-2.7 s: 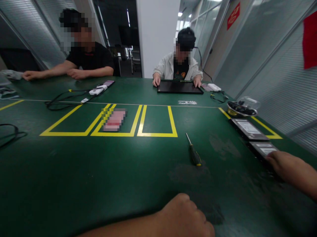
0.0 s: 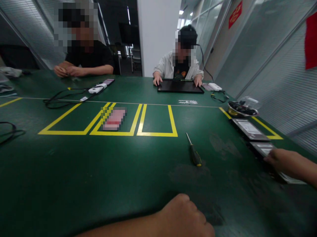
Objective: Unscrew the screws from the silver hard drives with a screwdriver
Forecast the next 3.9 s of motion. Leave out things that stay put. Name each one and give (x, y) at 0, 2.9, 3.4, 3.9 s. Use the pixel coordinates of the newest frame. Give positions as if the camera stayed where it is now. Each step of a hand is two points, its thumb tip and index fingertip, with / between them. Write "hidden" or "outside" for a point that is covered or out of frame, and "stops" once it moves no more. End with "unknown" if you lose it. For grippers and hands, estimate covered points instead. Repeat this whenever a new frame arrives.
right hand: (264, 156)/(271, 162) (274, 152)/(281, 154) unknown

